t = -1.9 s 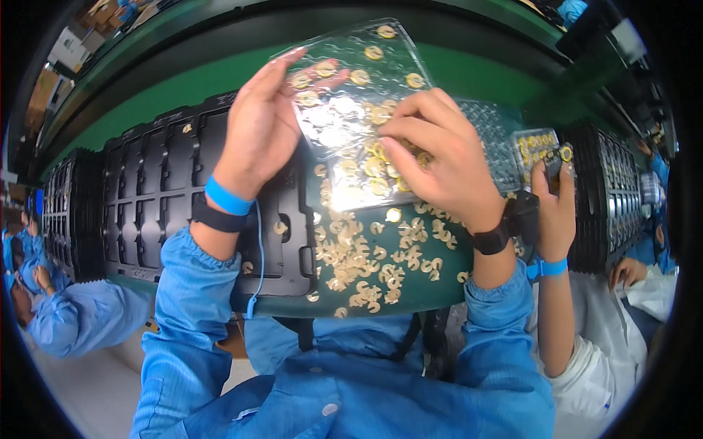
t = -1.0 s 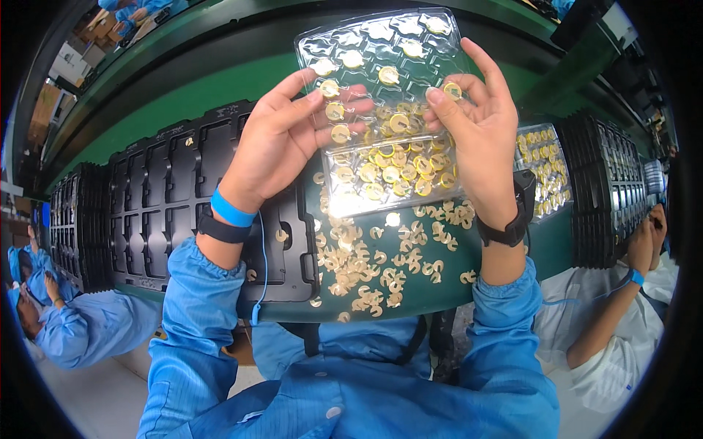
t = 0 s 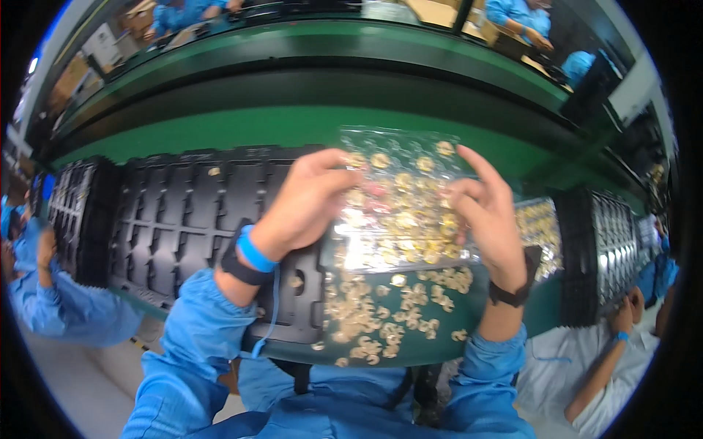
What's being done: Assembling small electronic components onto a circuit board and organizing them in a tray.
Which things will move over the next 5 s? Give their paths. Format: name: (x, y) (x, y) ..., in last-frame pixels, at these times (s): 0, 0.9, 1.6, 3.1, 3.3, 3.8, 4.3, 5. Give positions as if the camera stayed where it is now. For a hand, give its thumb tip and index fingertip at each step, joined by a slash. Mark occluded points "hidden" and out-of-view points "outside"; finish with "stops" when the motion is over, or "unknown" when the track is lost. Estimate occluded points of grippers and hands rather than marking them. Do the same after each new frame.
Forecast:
clear plastic blister tray: (400, 184) (398, 186) (395, 182) (389, 177) (391, 170) (388, 168) (382, 157) (363, 134)
left hand: (363, 174)/(373, 170) (352, 168)/(362, 167) (351, 166)/(362, 164) (327, 155)/(336, 150) (326, 151)/(335, 147) (328, 154)/(338, 151) (317, 142)/(328, 141) (288, 124)/(299, 119)
right hand: (458, 202)/(462, 154) (461, 189)/(468, 145) (444, 210)/(448, 146) (435, 206)/(442, 152) (437, 216)/(435, 160) (431, 211)/(420, 187) (431, 205)/(428, 198) (422, 208)/(420, 196)

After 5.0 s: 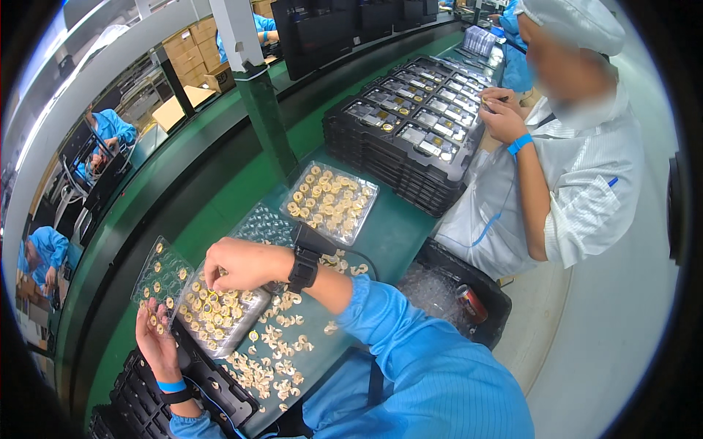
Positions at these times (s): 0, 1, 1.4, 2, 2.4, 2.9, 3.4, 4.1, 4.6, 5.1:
clear plastic blister tray: (165, 281) (181, 280) (182, 288) (185, 288) (204, 301) (204, 306) (201, 309) (198, 305) (204, 304) (203, 301)
left hand: (140, 309)/(144, 300) (156, 311)/(157, 297) (162, 308)/(165, 297) (164, 305)/(167, 298) (173, 310)/(177, 301) (172, 314)/(175, 302) (170, 313)/(174, 301) (168, 314)/(173, 300) (178, 308)/(179, 297) (180, 309)/(182, 292)
right hand: (217, 288)/(213, 282) (210, 280)/(204, 274) (223, 281)/(218, 276) (220, 274)/(222, 271) (218, 249)/(214, 246) (226, 262)/(221, 259) (222, 265)/(218, 259) (212, 270)/(202, 252) (218, 281)/(202, 262) (217, 278)/(201, 256)

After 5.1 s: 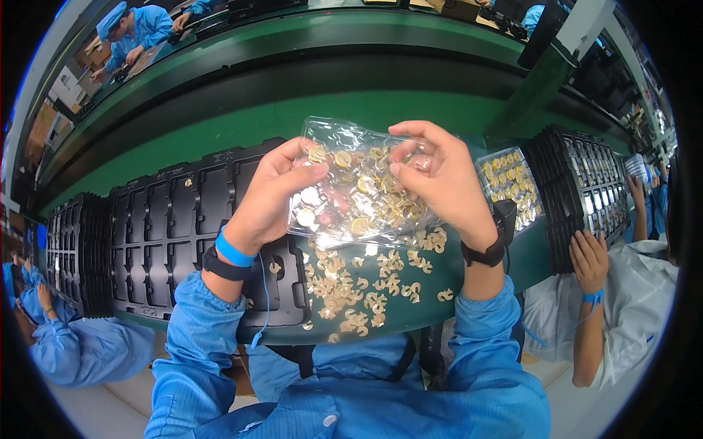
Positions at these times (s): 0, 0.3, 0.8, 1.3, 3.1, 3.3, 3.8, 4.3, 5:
clear plastic blister tray: (360, 180) (362, 165) (359, 163) (368, 161) (330, 158) (324, 158) (334, 159) (348, 161) (362, 157)
left hand: (328, 168)/(339, 151) (320, 158)/(329, 140) (329, 168)/(331, 148) (338, 172)/(339, 160) (261, 150)/(267, 133) (246, 140)/(262, 130) (265, 131)/(292, 132) (293, 140)/(306, 156) (300, 143)/(307, 161)
right hand: (398, 171)/(394, 135) (403, 154)/(414, 110) (375, 171)/(412, 98) (388, 177)/(412, 98) (373, 162)/(395, 101) (368, 164)/(388, 104) (367, 164)/(389, 102) (375, 156)/(402, 98) (387, 166)/(404, 101)

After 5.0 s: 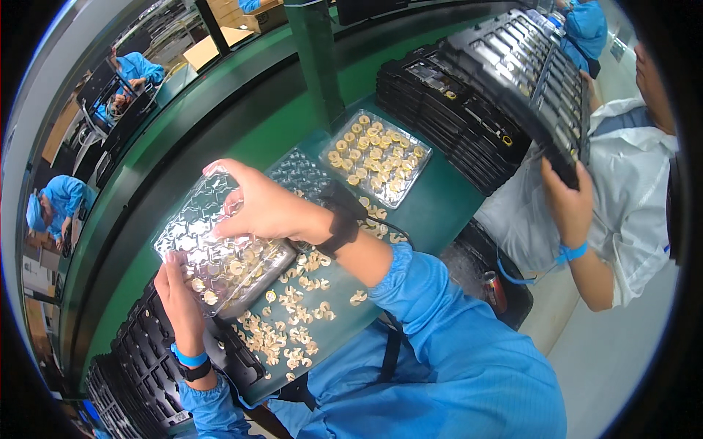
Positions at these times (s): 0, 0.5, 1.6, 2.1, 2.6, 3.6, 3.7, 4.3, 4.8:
clear plastic blister tray: (211, 236) (210, 240) (216, 234) (216, 232) (224, 243) (218, 249) (215, 251) (221, 245) (227, 231)
left hand: (169, 255)/(189, 259) (167, 255)/(191, 276) (173, 253)/(187, 281) (174, 252)/(189, 256) (196, 254)/(199, 251) (202, 254)/(189, 247) (199, 256)/(185, 246) (203, 253)/(187, 243) (193, 251)/(198, 243)
right hand: (218, 236)/(208, 173) (220, 233)/(209, 175) (221, 231)/(210, 172) (226, 222)/(218, 161) (230, 236)/(218, 177) (226, 247)/(211, 189) (224, 249)/(208, 191) (227, 243)/(212, 186) (237, 218)/(228, 161)

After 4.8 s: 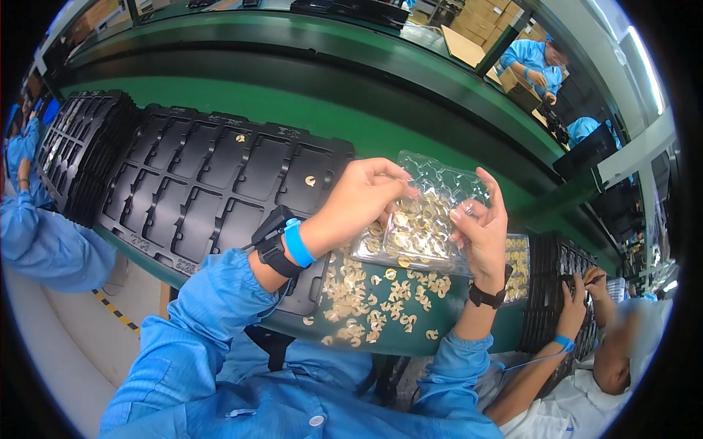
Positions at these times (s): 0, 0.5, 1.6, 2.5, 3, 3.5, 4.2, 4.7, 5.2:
clear plastic blister tray: (437, 209) (449, 200) (443, 202) (481, 163) (458, 163) (448, 172) (451, 179) (454, 192) (468, 186)
left hand: (404, 185)/(408, 183) (414, 204)/(417, 197) (408, 218)/(413, 193) (429, 251)/(432, 220) (405, 225)/(402, 206) (319, 156)/(321, 145) (321, 171)/(329, 165) (317, 176)/(326, 172) (323, 173)/(329, 170)
right hand: (454, 213)/(479, 174) (464, 209)/(490, 173) (462, 205)/(486, 172) (500, 184)/(496, 171) (478, 183)/(477, 165) (479, 190)/(479, 178) (482, 190)/(481, 176) (489, 196)/(490, 176) (502, 194)/(494, 179)

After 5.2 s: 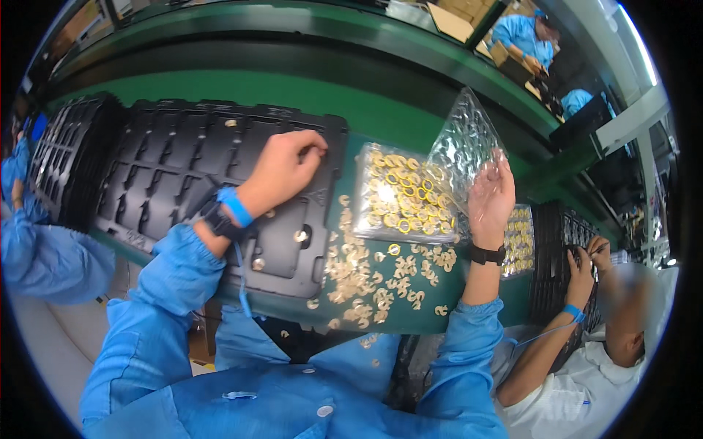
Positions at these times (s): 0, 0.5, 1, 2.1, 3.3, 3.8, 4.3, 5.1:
clear plastic blister tray: (466, 154) (478, 284) (433, 370) (433, 357) (472, 206) (517, 232) (518, 263) (303, 209)
left hand: (314, 150)/(320, 146) (309, 139)/(316, 137) (307, 135)/(316, 130) (312, 137)/(320, 132) (308, 141)/(315, 139) (318, 141)/(326, 138) (315, 141)/(325, 139) (334, 144)/(339, 158)
right hand: (501, 159)/(492, 145) (502, 337)/(527, 312) (470, 389)/(475, 386) (447, 360)/(464, 350) (482, 254)/(478, 238) (537, 253)/(554, 235) (582, 293)/(609, 260) (353, 164)/(348, 138)

